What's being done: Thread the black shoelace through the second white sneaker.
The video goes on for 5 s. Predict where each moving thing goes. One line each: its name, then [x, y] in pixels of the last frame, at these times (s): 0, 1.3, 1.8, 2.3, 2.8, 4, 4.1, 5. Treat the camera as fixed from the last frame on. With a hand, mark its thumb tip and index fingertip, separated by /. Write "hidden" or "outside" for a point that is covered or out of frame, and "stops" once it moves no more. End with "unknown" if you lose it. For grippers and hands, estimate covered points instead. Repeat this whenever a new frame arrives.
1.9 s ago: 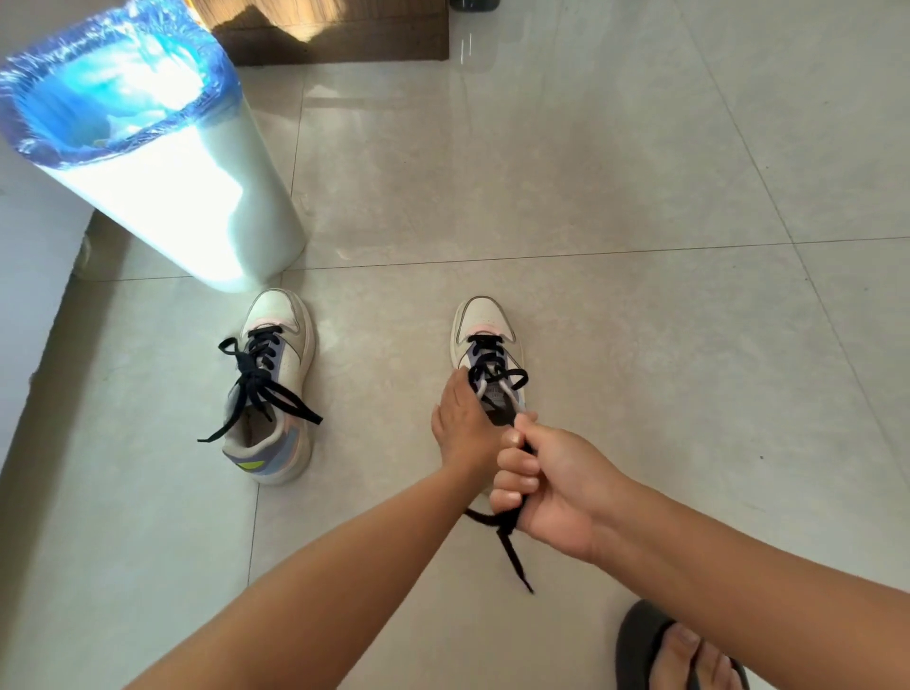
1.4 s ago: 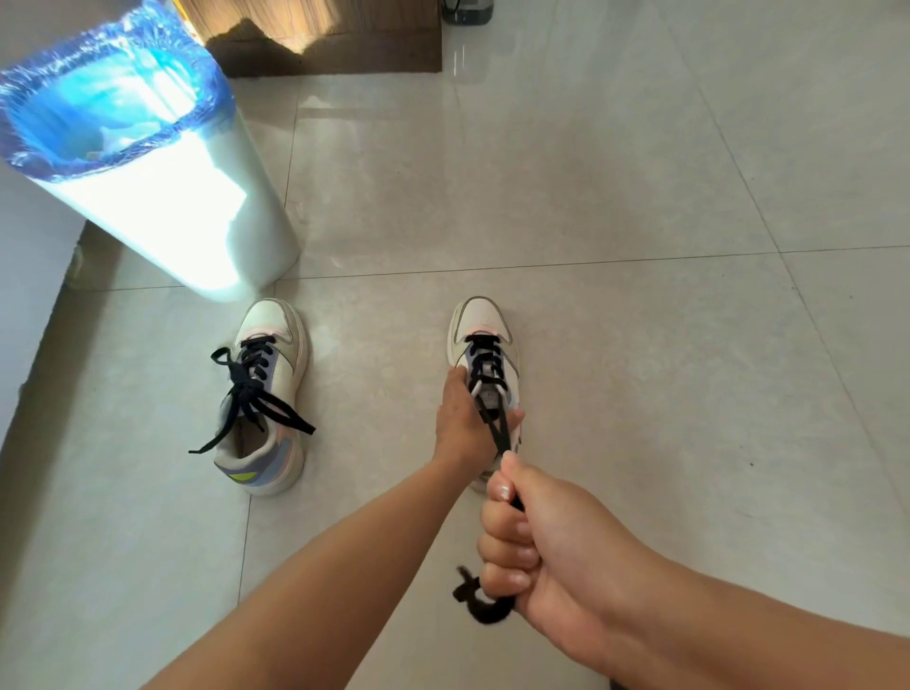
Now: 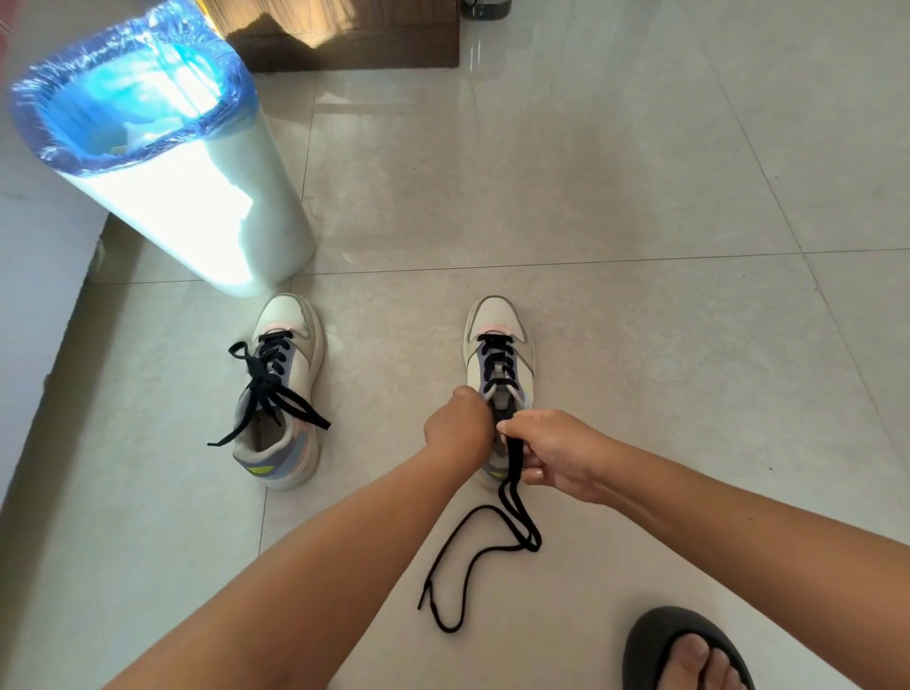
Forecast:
black shoelace: [510, 434] [498, 362] [497, 359] [490, 354] stops
left hand: [468, 420]/[462, 402] [422, 301]/[416, 315] [489, 364]/[485, 363] [502, 310]/[501, 332] [486, 310]/[484, 344] [468, 345]/[481, 338] [484, 336]/[496, 333] [401, 301]/[409, 329]
right hand: [495, 426]/[508, 435] [581, 287]/[588, 304] [501, 376]/[507, 375] [493, 355]/[482, 353] [487, 356]/[479, 348] [498, 330]/[507, 324] [481, 333]/[499, 328] [510, 334]/[518, 328]

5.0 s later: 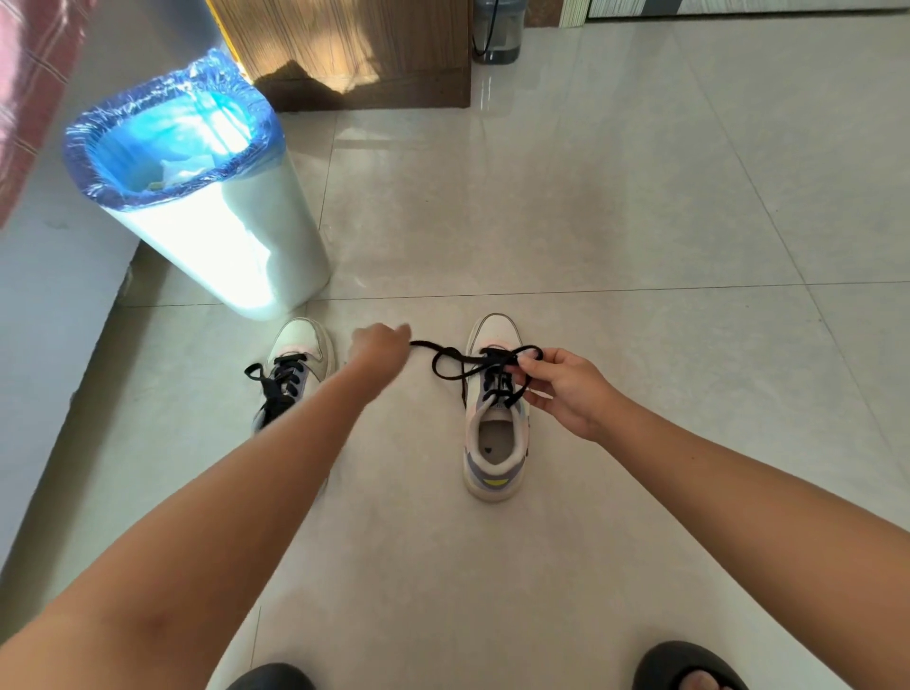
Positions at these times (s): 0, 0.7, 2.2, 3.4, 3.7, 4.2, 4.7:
black shoelace: [495, 373] [496, 377] [496, 376] [511, 384] [501, 383] stops
left hand: [411, 327]/[418, 353] [447, 365]/[464, 383] [459, 451]/[444, 459] [502, 384]/[493, 380] [475, 362]/[472, 366] [455, 334]/[452, 344] [418, 323]/[416, 329]
right hand: [516, 360]/[524, 355] [540, 370]/[527, 379] [508, 397]/[502, 386] [524, 366]/[516, 372] [541, 384]/[533, 408] [547, 384]/[546, 410] [542, 388]/[541, 412]

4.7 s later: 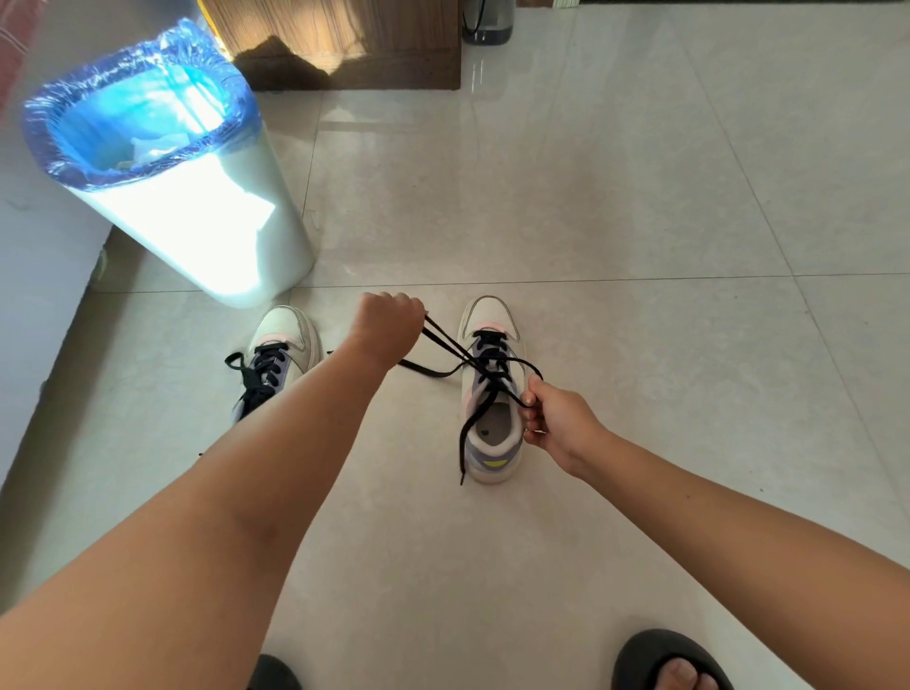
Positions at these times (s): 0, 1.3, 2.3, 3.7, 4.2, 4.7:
black shoelace: [491, 367] [488, 393] [500, 396] [497, 409] [504, 417] [511, 426]
left hand: [403, 312]/[402, 318] [508, 357]/[500, 358] [492, 385]/[496, 384] [391, 367]/[398, 364] [440, 377]/[426, 373] [471, 377]/[473, 371]
right hand: [528, 379]/[527, 403] [485, 355]/[481, 389] [507, 385]/[510, 381] [572, 424]/[594, 459] [570, 376]/[573, 395] [499, 371]/[500, 370]

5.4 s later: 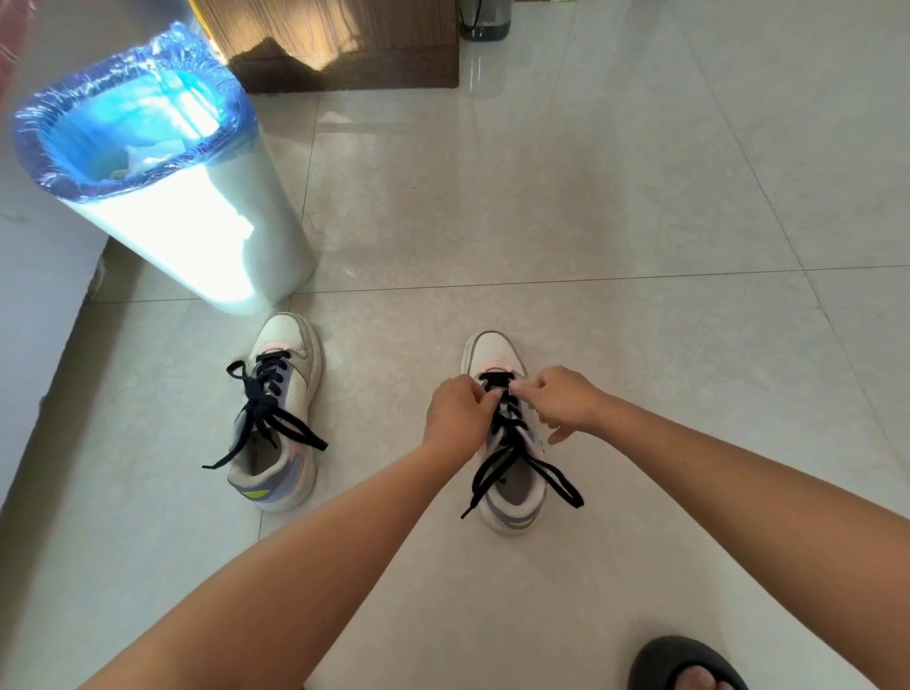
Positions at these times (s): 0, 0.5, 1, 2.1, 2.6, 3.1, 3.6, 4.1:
left hand: [493, 388]/[483, 409] [489, 390]/[489, 389] [497, 400]/[476, 416] [501, 420]/[484, 428] [498, 415]/[489, 420] [497, 412]/[484, 431] [494, 411]/[483, 417] [490, 415]/[486, 425]
right hand: [509, 381]/[528, 404] [508, 394]/[505, 409] [505, 407]/[522, 424] [516, 422]/[527, 429] [518, 417]/[521, 438] [521, 424]/[534, 433] [518, 423]/[525, 429] [522, 424]/[525, 428]

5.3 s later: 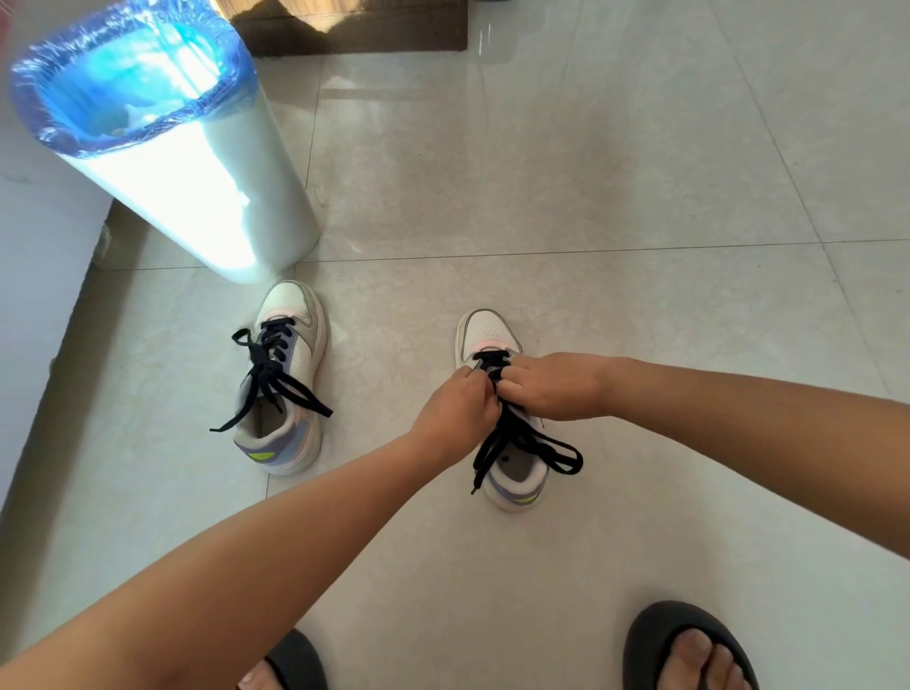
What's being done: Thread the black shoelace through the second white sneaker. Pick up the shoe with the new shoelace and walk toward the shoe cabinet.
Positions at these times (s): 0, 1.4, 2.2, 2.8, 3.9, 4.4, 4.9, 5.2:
white sneaker: [505, 411] [489, 405] [487, 406] [490, 408] [501, 411] [491, 391] stops
white sneaker: [282, 378] [282, 378] [282, 378] [282, 378] [282, 378] [276, 379] [394, 415] [408, 418]
black shoelace: [509, 418] [496, 412] [491, 413] [496, 414] [508, 419] [509, 379] stops
left hand: [489, 389]/[483, 394] [477, 383]/[472, 386] [474, 385]/[469, 391] [474, 385]/[470, 390] [482, 426]/[468, 402] [257, 406]/[248, 351] [387, 433]/[398, 395] [402, 371]/[397, 373]
right hand: [514, 392]/[510, 395] [504, 387]/[506, 384] [501, 390]/[512, 395] [501, 388]/[517, 397] [524, 420]/[515, 381] [375, 374]/[384, 350] [401, 441]/[396, 385] [422, 373]/[429, 370]

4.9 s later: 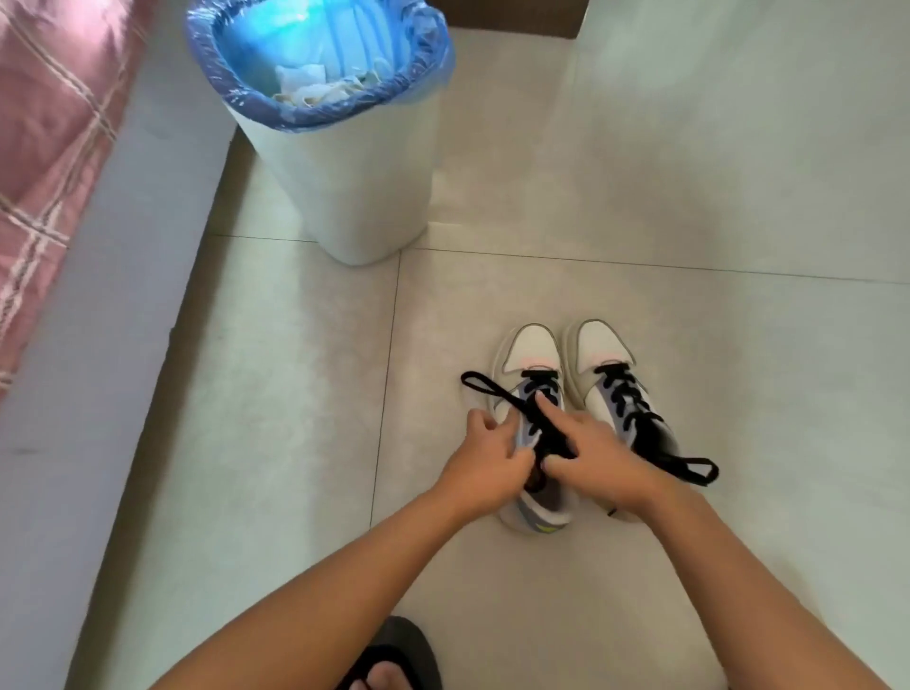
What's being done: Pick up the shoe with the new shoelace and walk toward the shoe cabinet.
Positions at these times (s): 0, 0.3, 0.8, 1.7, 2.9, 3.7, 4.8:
white sneaker: [533, 425] [544, 429] [547, 432] [543, 435] [550, 438] [551, 431] [557, 427]
left hand: [524, 442]/[527, 403] [537, 380]/[526, 381] [533, 383]/[537, 369] [536, 399]/[533, 398] [543, 411]/[533, 417] [541, 432]/[536, 388] [578, 449]/[573, 414]
right hand: [539, 452]/[527, 393] [556, 384]/[560, 381] [563, 389]/[552, 386] [558, 400]/[557, 413] [556, 401]/[570, 423] [576, 437]/[562, 433] [625, 505]/[644, 483]

